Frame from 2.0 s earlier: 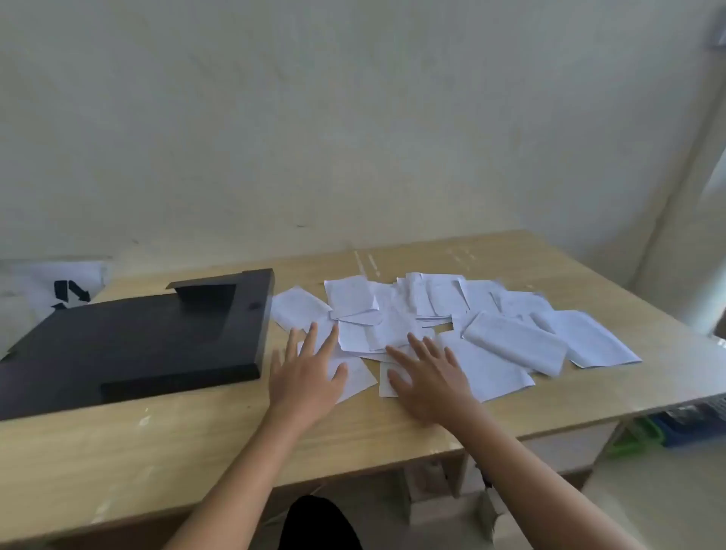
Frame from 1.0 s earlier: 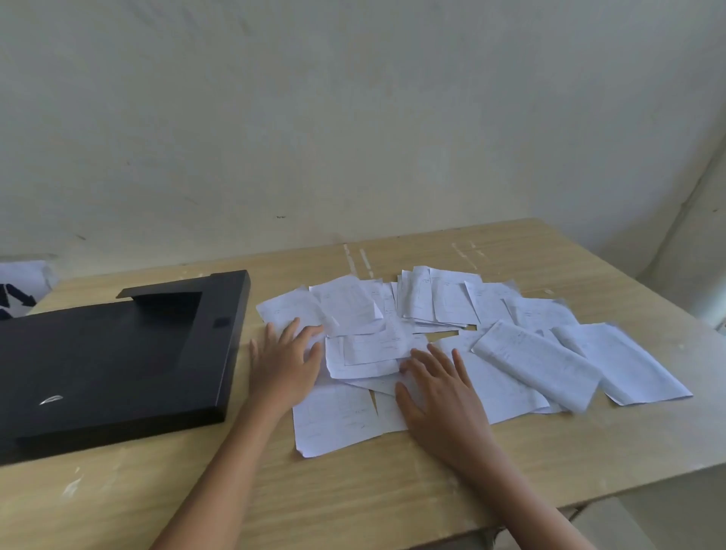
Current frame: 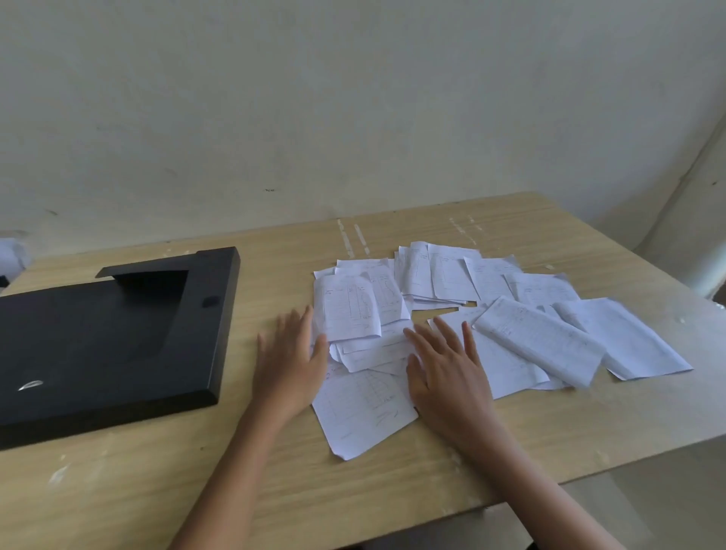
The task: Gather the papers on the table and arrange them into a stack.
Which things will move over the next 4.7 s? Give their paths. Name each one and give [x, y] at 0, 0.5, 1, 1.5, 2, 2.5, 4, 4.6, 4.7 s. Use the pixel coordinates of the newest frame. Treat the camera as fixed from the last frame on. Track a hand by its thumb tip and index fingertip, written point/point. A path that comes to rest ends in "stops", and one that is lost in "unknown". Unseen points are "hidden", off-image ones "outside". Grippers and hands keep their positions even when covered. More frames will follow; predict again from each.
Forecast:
white paper slips: [448, 335] [449, 335] [449, 334] [444, 331] [453, 328] [452, 336] [463, 339] [458, 342] [455, 342]
left hand: [318, 331]/[304, 306] [302, 344]/[302, 324] [336, 331]/[312, 307] [362, 260]/[357, 243] [377, 291]/[366, 279] [364, 288]/[348, 275] [337, 348]/[319, 323] [350, 361]/[316, 321] [348, 355]/[319, 317]
right hand: [412, 355]/[407, 326] [370, 404]/[388, 345] [404, 360]/[402, 330] [369, 426]/[367, 366] [369, 399]/[409, 389] [371, 454]/[369, 373] [416, 336]/[414, 315] [400, 355]/[391, 326] [386, 367]/[392, 329]

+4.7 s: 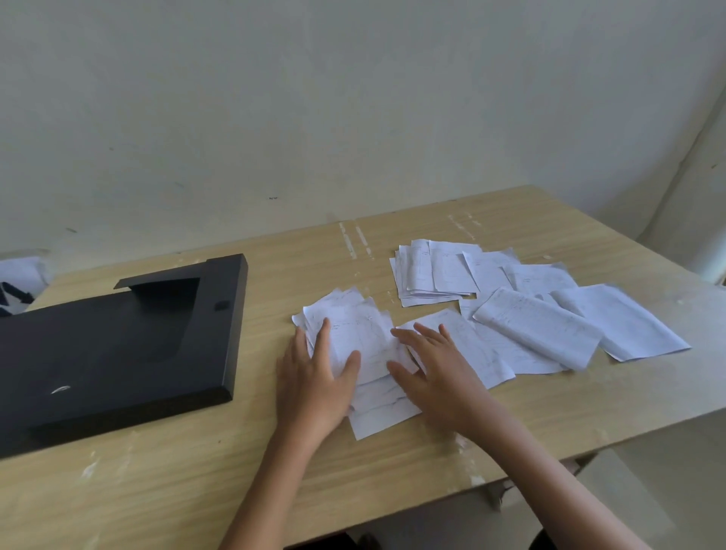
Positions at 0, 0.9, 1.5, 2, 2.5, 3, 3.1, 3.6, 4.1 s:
white paper slips: [454, 332] [465, 326] [477, 324] [482, 320] [489, 321] [498, 316] [502, 315] [498, 297] [474, 280]
left hand: [353, 349]/[324, 316] [415, 323]/[410, 300] [474, 328]/[475, 301] [484, 322]/[467, 294] [484, 325]/[470, 328] [562, 346]/[482, 305] [605, 380]/[497, 314] [577, 315]/[496, 263] [439, 285]/[429, 270]
right hand: [389, 358]/[393, 323] [411, 374]/[413, 343] [573, 322]/[577, 308] [547, 374]/[565, 312] [561, 352]/[580, 304] [619, 335]/[611, 308] [622, 323]/[608, 300] [607, 312]/[604, 294] [510, 304]/[548, 276]

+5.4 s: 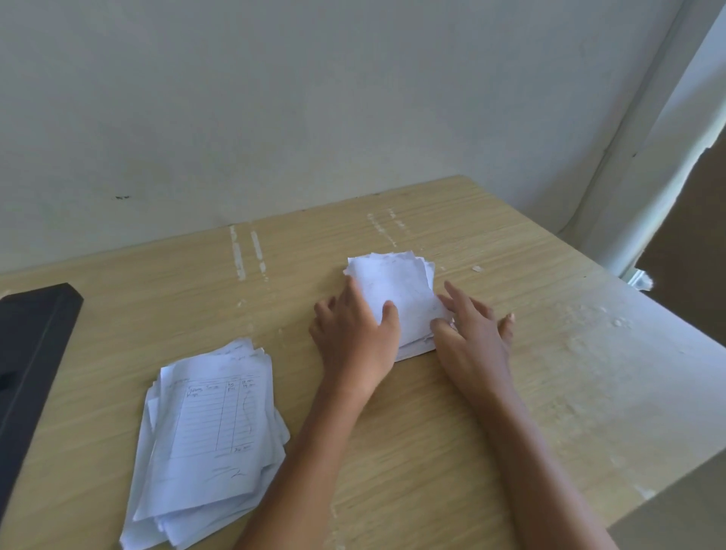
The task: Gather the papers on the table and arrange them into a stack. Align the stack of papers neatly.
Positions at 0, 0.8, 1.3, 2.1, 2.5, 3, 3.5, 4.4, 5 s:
white paper slips: [392, 304] [399, 308] [408, 311] [314, 317] [207, 429] [211, 436] [215, 436] [189, 353] [183, 313]
left hand: [384, 300]/[354, 284] [381, 309]/[364, 310] [397, 313]/[371, 293] [294, 308]/[265, 292] [170, 416]/[147, 395] [188, 425]/[142, 426] [180, 415]/[160, 411] [165, 349]/[147, 324] [134, 315]/[134, 295]
right hand: [440, 324]/[443, 283] [423, 306]/[437, 297] [430, 310]/[430, 279] [351, 305]/[346, 282] [246, 416]/[252, 414] [253, 431]/[281, 417] [246, 439]/[284, 382] [232, 325]/[224, 323] [214, 307]/[219, 314]

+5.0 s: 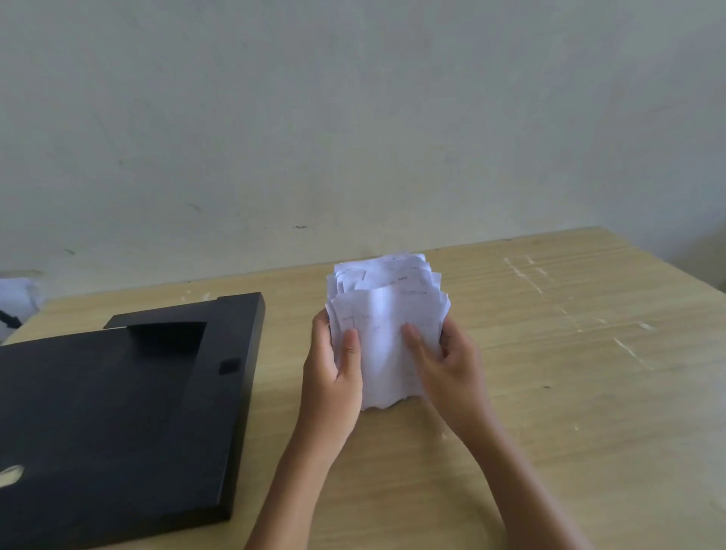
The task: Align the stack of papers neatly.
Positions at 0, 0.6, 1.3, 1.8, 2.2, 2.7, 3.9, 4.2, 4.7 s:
white paper slips: [385, 330] [387, 324] [377, 327] [374, 324] [374, 341] [374, 325] [373, 336] [373, 337] [369, 333]
left hand: [352, 326]/[353, 309] [372, 334]/[361, 320] [362, 347]/[351, 333] [359, 338]/[350, 335] [350, 319]/[311, 288] [366, 337]/[343, 323] [340, 296]/[309, 244] [350, 340]/[338, 314] [350, 349]/[354, 350]
right hand: [407, 328]/[410, 335] [410, 318]/[425, 288] [392, 341]/[398, 328] [392, 335]/[390, 320] [379, 341]/[398, 307] [381, 339]/[389, 315] [378, 347]/[390, 332] [376, 344]/[386, 329] [384, 342]/[384, 334]

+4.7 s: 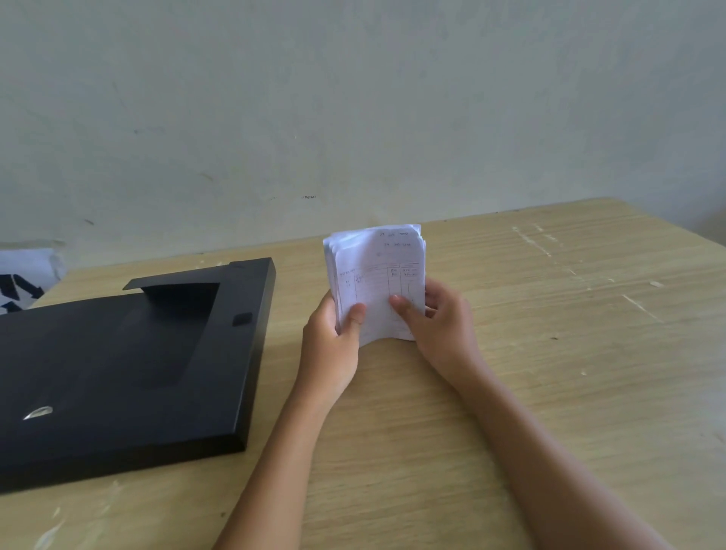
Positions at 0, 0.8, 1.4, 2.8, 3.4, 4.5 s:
white paper slips: [377, 284] [376, 294] [365, 290] [376, 295] [377, 303] [370, 298]
left hand: [358, 301]/[362, 300] [348, 287]/[348, 271] [339, 302]/[337, 294] [341, 288]/[340, 284] [344, 295]/[324, 296] [342, 307]/[313, 289]
right hand: [391, 292]/[391, 284] [409, 281]/[410, 272] [395, 290]/[394, 282] [416, 291]/[409, 275] [391, 307]/[416, 329] [383, 284]/[402, 227]

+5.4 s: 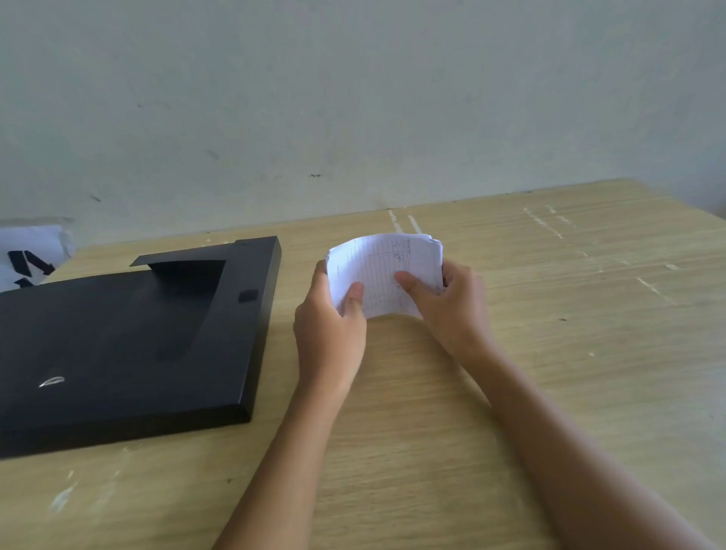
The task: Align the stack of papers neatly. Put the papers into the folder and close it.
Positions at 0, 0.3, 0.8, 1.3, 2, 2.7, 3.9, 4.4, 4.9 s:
white paper slips: [383, 276] [382, 280] [376, 283] [376, 274] [360, 262] [118, 302] [190, 314] stops
left hand: [352, 280]/[329, 259] [365, 273]/[315, 235] [401, 264]/[393, 240] [336, 258]/[346, 253] [344, 282]/[344, 281] [103, 313]/[107, 310] [163, 325]/[183, 299] outside outside
right hand: [398, 275]/[418, 297] [396, 280]/[410, 291] [398, 284]/[411, 303] [388, 263]/[388, 278] [378, 285]/[376, 271] [227, 393]/[241, 347] [228, 392]/[231, 344] [69, 432]/[85, 375] [73, 435]/[83, 384]

